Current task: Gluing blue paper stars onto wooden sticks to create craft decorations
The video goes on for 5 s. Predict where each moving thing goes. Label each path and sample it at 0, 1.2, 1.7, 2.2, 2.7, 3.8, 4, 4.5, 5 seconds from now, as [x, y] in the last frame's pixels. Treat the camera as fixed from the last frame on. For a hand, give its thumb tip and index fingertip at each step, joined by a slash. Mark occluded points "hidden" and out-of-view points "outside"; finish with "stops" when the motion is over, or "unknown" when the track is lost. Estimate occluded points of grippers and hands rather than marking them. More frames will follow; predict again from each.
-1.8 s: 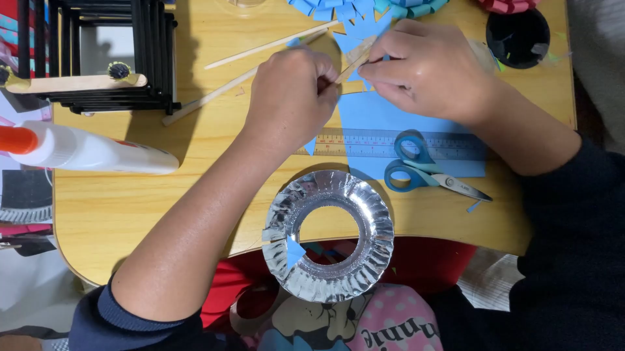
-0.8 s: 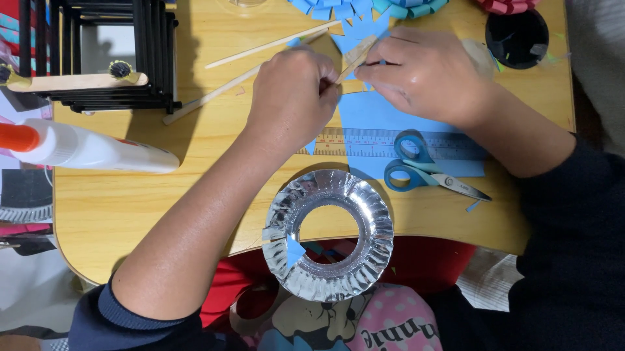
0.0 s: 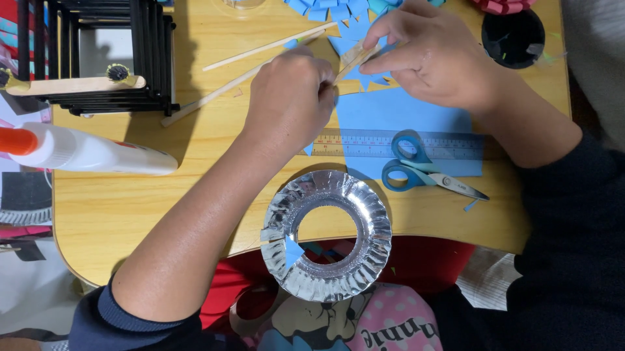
white glue bottle with orange cap: [86, 151] [86, 151] [86, 151] [86, 151] [86, 151] [86, 151] [86, 151] [91, 149] [149, 151]
left hand: [319, 89]/[321, 103] [322, 88]/[320, 100] [321, 88]/[318, 101] [320, 89]/[321, 101] [324, 87]/[321, 97] [55, 155]/outside [105, 152]/[7, 139] [167, 159]/[71, 144] [198, 171]/[169, 148]
right hand: [386, 48]/[367, 72] [366, 65]/[372, 72] [370, 55]/[369, 71] [382, 57]/[369, 73] [386, 64]/[370, 71] [384, 57]/[371, 62] [384, 52]/[370, 62] [375, 67]/[370, 66] [376, 64]/[367, 67]

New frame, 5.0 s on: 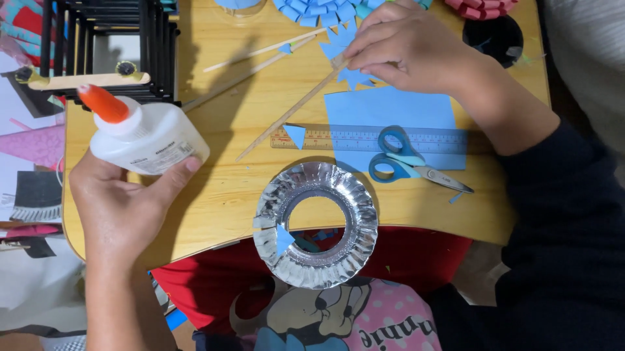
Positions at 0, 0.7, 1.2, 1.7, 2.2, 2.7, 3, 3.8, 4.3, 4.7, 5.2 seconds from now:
white glue bottle with orange cap: [148, 138] [245, 74] [272, 37] [322, 37] [325, 38] [328, 38] [327, 38] [330, 41] [221, 25] [230, 25] [245, 42]
blue paper star on wooden stick: [342, 60] [341, 62] [348, 69] [359, 75] [359, 75] [359, 75] [359, 75] [358, 76] [343, 63] stops
left hand: [193, 159]/[167, 137] [255, 109]/[218, 80] [289, 32]/[255, 43] [345, 49]/[329, 28] [348, 50]/[329, 33] [353, 51]/[332, 36] [351, 51]/[334, 32] [354, 54]/[338, 38] [206, 6]/[190, 21] [212, 34]/[207, 11] [224, 65]/[223, 27]
right hand: [361, 65]/[354, 68] [349, 66]/[347, 65] [349, 58]/[347, 61] [351, 52]/[351, 56] [351, 55]/[351, 57] [347, 60]/[349, 60] [347, 59]/[352, 59] [349, 55]/[353, 62] [352, 58]/[347, 63] [367, 58]/[348, 69] [369, 61]/[348, 71]

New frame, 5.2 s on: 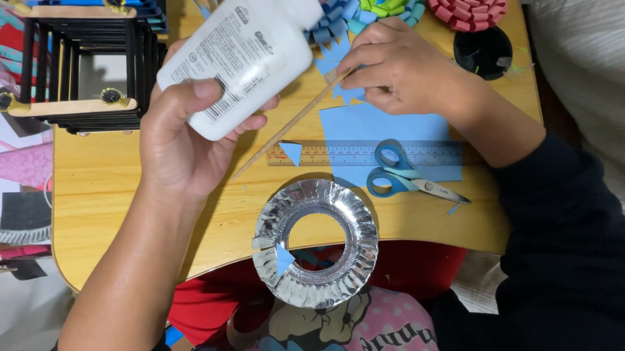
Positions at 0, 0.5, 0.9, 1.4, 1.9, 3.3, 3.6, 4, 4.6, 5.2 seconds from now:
white glue bottle with orange cap: [239, 64] [259, 72] [222, 71] [236, 77] [234, 77] [237, 82] stops
blue paper star on wooden stick: [338, 74] [338, 74] [340, 73] [342, 69] [342, 72] [346, 72] [350, 73] [383, 53] [389, 49] [393, 51]
left hand: [219, 93]/[216, 52] [244, 110]/[243, 60] [265, 118]/[238, 67] [267, 99]/[242, 72] [263, 94]/[230, 58] [298, 103]/[302, 114] [299, 104]/[308, 112] [314, 98]/[309, 114] [322, 101]/[315, 104] [325, 105]/[316, 107]
right hand: [364, 76]/[342, 86] [361, 74]/[353, 85] [368, 78]/[346, 89] [372, 67]/[357, 76] [372, 74]/[352, 87] [429, 34]/[423, 29] [454, 26]/[452, 16] [531, 13]/outside [408, 66]/[418, 22] [386, 73]/[402, 25]

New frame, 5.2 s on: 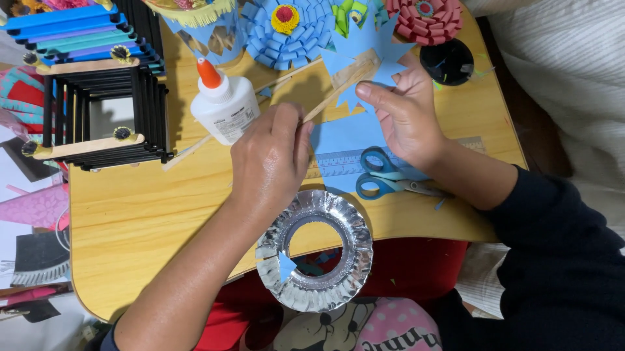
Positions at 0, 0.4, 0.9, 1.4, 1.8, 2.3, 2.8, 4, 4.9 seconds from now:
blue paper star on wooden stick: [357, 69] [360, 73] [449, 16] [440, 27] [414, 42] [371, 75] [363, 80] stops
small blue paper scrap: [375, 82] [375, 82] [375, 82] [382, 84] [369, 91] [341, 105] [344, 101] [352, 90] [355, 97]
left hand: [303, 121]/[296, 124] [308, 126]/[301, 128] [327, 115]/[323, 127] [361, 83]/[374, 74] [345, 93]/[356, 98] [333, 107]/[340, 107] [338, 110]/[335, 102] [339, 93]/[334, 95] [356, 96]/[346, 107]
right hand: [355, 88]/[364, 47] [363, 80]/[373, 35] outside [449, 15]/[458, 0] [420, 39]/[420, 20] [374, 76]/[381, 59] [365, 82]/[365, 65] [363, 84]/[366, 71] [365, 81]/[365, 66]

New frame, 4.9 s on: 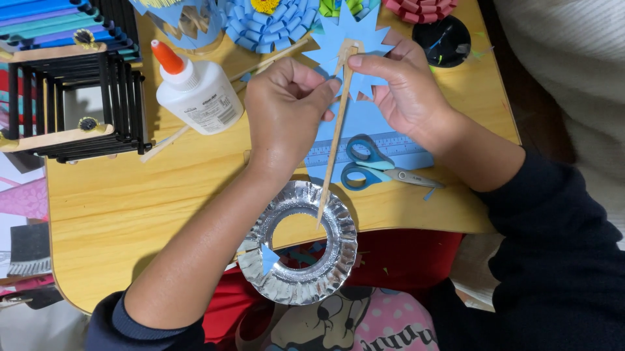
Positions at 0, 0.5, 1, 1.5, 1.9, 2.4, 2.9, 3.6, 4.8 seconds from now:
small blue paper scrap: [332, 80] [321, 74] [331, 75] [331, 74] [334, 77] [333, 78] [333, 79] [324, 65] [336, 76]
left hand: [337, 79]/[326, 90] [309, 77]/[311, 84] [334, 80]/[329, 93] [335, 80]/[337, 85] [318, 84]/[315, 96] [329, 89]/[327, 103] [331, 90]/[329, 106] [292, 74]/[304, 100] [319, 77]/[330, 67]

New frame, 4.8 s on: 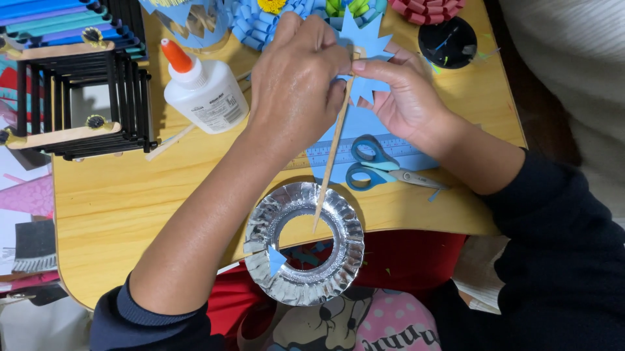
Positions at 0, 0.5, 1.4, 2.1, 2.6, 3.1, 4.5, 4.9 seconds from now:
blue paper star on wooden stick: [354, 64] [353, 64] [354, 63] [357, 62] [364, 59] [378, 91] [350, 97] [363, 57]
left hand: [326, 79]/[337, 68] [326, 76]/[329, 82] [329, 77]/[319, 79] [334, 79]/[313, 84] [343, 71]/[308, 63] [357, 92]/[329, 70] [219, 13]/[242, 52] [243, 47]/[262, 89]
right hand: [352, 66]/[356, 52] [355, 62]/[361, 52] [356, 62]/[369, 55] [356, 63]/[373, 58] [378, 50]/[372, 39] [378, 89]/[344, 53] [347, 80]/[345, 29] [374, 64]/[382, 67]

